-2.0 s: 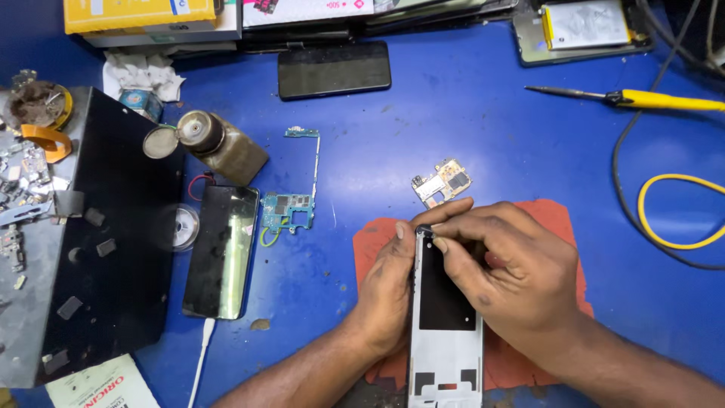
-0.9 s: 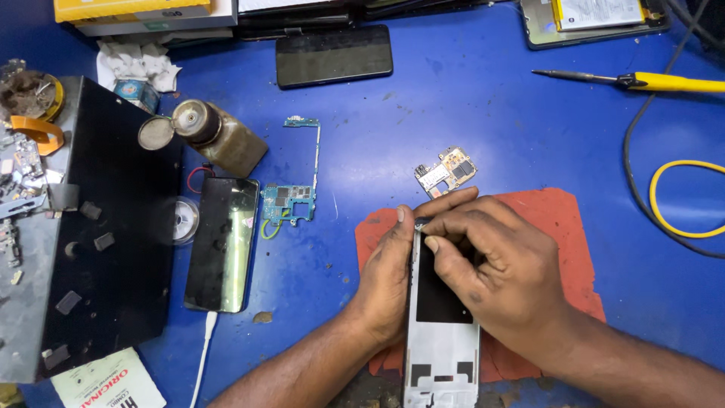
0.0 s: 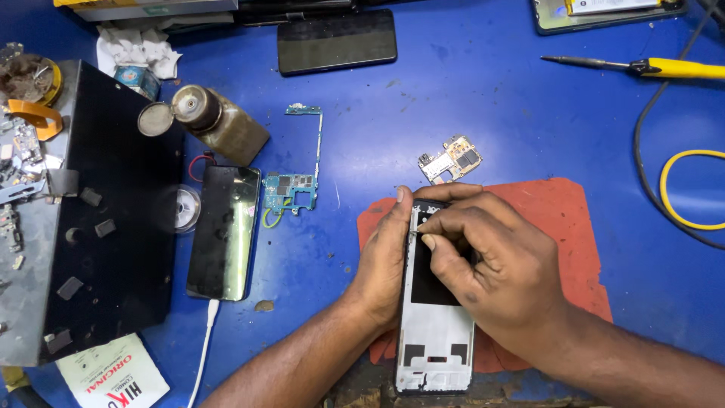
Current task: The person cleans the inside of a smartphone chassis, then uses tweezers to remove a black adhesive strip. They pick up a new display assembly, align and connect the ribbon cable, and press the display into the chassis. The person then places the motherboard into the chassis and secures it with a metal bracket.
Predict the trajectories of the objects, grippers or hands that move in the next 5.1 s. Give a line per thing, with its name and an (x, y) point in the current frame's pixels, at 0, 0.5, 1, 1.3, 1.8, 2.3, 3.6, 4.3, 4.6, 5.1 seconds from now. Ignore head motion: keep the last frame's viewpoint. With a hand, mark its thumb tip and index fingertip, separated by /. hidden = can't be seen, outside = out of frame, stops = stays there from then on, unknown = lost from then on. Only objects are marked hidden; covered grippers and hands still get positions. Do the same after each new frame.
smartphone chassis, silver with black panel: (438, 299) (370, 254) (377, 307) (364, 293) (359, 290) (358, 291) (365, 299) (368, 307) (367, 311) (365, 322)
small metal scraper blade: (416, 231) (491, 195) (413, 255) (404, 240) (403, 240) (403, 246) hidden hidden hidden (409, 289)
left hand: (395, 192)/(464, 199) (341, 306)/(378, 188) (410, 355)/(392, 283) (406, 348)/(380, 276) (403, 339)/(379, 268) (398, 343)/(379, 268) (405, 340)/(378, 306) (411, 343)/(387, 305) (411, 353)/(391, 299) (406, 373)/(379, 306)
right hand: (435, 240)/(435, 227) (506, 201)/(505, 192) (427, 262)/(424, 246) (420, 253)/(417, 235) (418, 250)/(413, 234) (414, 257)/(411, 240) (412, 287)/(413, 264) (417, 289)/(418, 269) (418, 290)/(420, 274) (422, 303)/(421, 286)

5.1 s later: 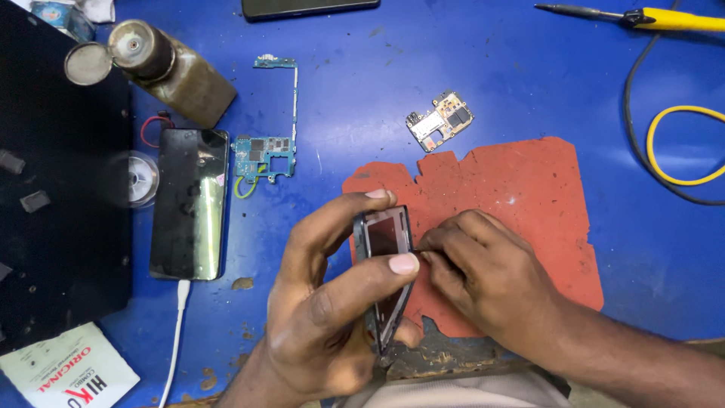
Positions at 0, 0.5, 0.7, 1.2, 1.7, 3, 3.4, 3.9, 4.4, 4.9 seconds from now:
smartphone chassis, silver with black panel: (385, 281) (385, 302) (398, 315) (400, 290) (407, 301) (419, 328) (421, 337) (421, 346) (379, 369) (465, 379)
small metal scraper blade: (416, 250) (418, 271) (418, 279) (424, 234) (423, 235) hidden hidden hidden (470, 324) (531, 251)
left hand: (431, 333)/(405, 261) (413, 345)/(403, 325) (432, 382)/(396, 340) (439, 365)/(419, 368) (412, 400)/(396, 363) outside outside outside outside outside/(415, 256)
right hand: (430, 265)/(429, 246) (432, 284)/(428, 265) (430, 293)/(431, 278) (439, 247)/(437, 232) (437, 248)/(438, 235) (452, 376)/(447, 356) outside/(450, 397) outside (491, 332)/(488, 319) (534, 250)/(539, 239)

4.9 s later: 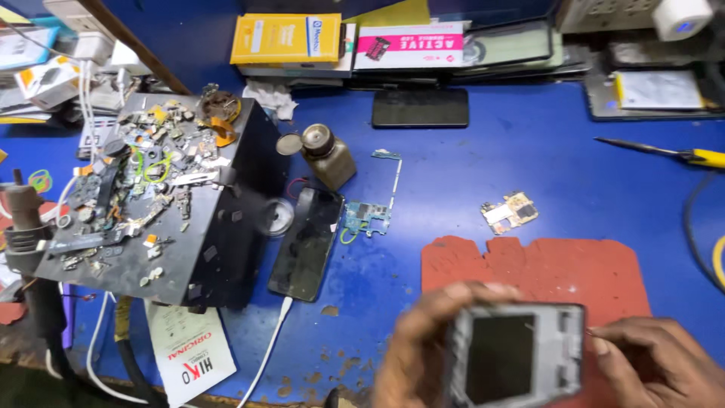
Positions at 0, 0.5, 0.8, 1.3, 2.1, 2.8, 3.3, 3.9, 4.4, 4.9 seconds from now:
smartphone chassis, silver with black panel: (517, 355) (483, 320) (476, 319) (470, 314) (469, 319) (468, 321) (469, 325) (453, 322) (525, 377) (500, 352)
small metal scraper blade: (589, 332) (588, 306) (527, 274) (479, 245) (478, 308) (477, 371) (477, 391) (549, 345) (566, 335) (586, 323)
left hand: outside/(486, 276) (504, 261)/(495, 230) (493, 247)/(482, 228) (478, 242)/(473, 228) (477, 247)/(473, 230) (476, 257)/(472, 241) (477, 262)/(470, 245) (457, 282)/(459, 240) outside/(491, 312) (453, 381)/(439, 320)
right hand: (592, 331)/(597, 322) (602, 318)/(596, 303) (545, 287)/(538, 271) (491, 255)/(490, 241) (488, 286)/(491, 269) (488, 391)/(486, 365) outside/(488, 403) (562, 362)/(560, 341) (561, 402)/(586, 309) outside/(618, 322)

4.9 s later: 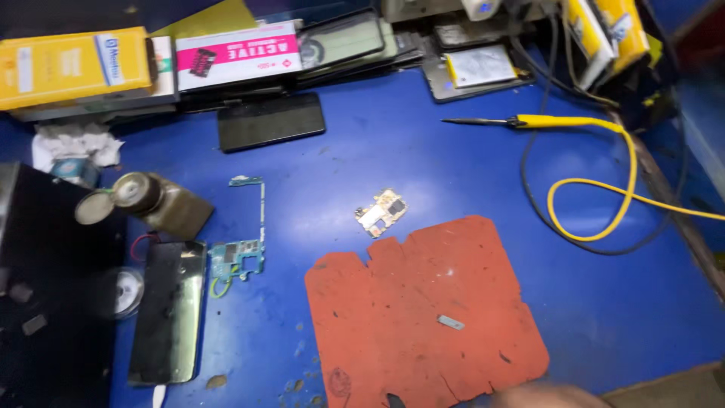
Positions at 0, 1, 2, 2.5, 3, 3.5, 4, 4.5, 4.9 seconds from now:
smartphone chassis, silver with black panel: (396, 390) (347, 353) (418, 348) (435, 305) (419, 339) stops
black and yellow glue tube: hidden hidden outside outside outside outside (431, 276) (415, 264) (445, 242)
small black glue tube cap: hidden hidden hidden hidden hidden hidden (353, 299) (352, 277) hidden
left hand: outside/(333, 365) outside/(271, 321) outside/(325, 331) outside outside outside (357, 301)/(339, 297) (354, 288)/(349, 274) (304, 263)/(304, 262)
right hand: outside/(484, 330) (455, 347)/(462, 323) (454, 347)/(434, 296) (465, 291)/(431, 276) (473, 396)/(468, 373) outside/(415, 366) (442, 279)/(424, 241) (422, 278)/(405, 252) (437, 255)/(428, 236)

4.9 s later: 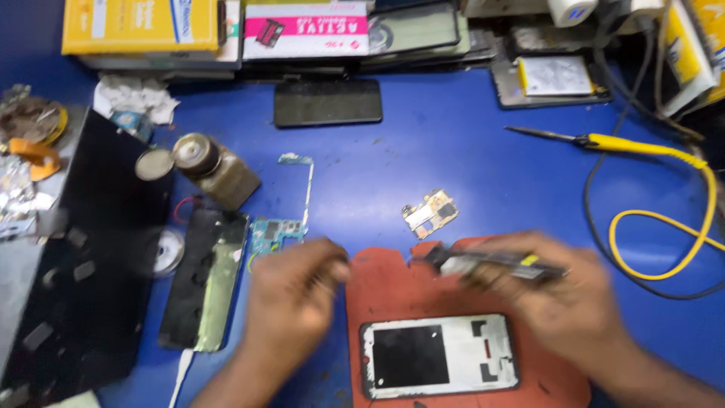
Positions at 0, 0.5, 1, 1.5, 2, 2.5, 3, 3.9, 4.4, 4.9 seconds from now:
smartphone chassis, silver with black panel: (438, 356) (438, 356) (447, 318) (437, 318) stops
black and yellow glue tube: (496, 264) (516, 255) (536, 235) (432, 312) (416, 313) (413, 315) (417, 314) (420, 318) (422, 322) (425, 336)
left hand: (344, 261)/(344, 259) (388, 311)/(379, 291) (416, 379)/(404, 299) (373, 407)/(404, 328) outside/(397, 331) (372, 406)/(400, 330) (372, 403)/(402, 325) (372, 405)/(400, 327) (371, 388)/(403, 339) (367, 400)/(397, 349)
right hand: (482, 276)/(475, 254) (506, 260)/(502, 246) (524, 239)/(527, 224) (438, 315)/(429, 292) (436, 321)/(414, 292) (433, 322)/(414, 294) (441, 323)/(416, 290) (450, 330)/(425, 291) (459, 334)/(432, 299) (455, 339)/(435, 311)

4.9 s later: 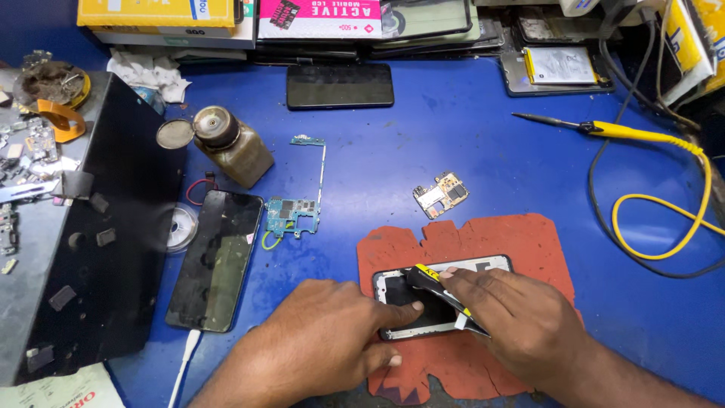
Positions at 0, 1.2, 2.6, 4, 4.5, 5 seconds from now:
black and yellow glue tube: (446, 297) (479, 298) (521, 297) (546, 296) (549, 295) (532, 284)
left hand: (390, 360)/(416, 315) (392, 356)/(413, 316) (399, 351)/(413, 319) (399, 352)/(413, 317) (400, 358)/(407, 325) (400, 360)/(396, 334)
right hand: (473, 303)/(455, 275) (504, 318)/(490, 274) (543, 321)/(532, 275) (568, 319)/(559, 276) (577, 318)/(563, 276) (574, 327)/(550, 289)

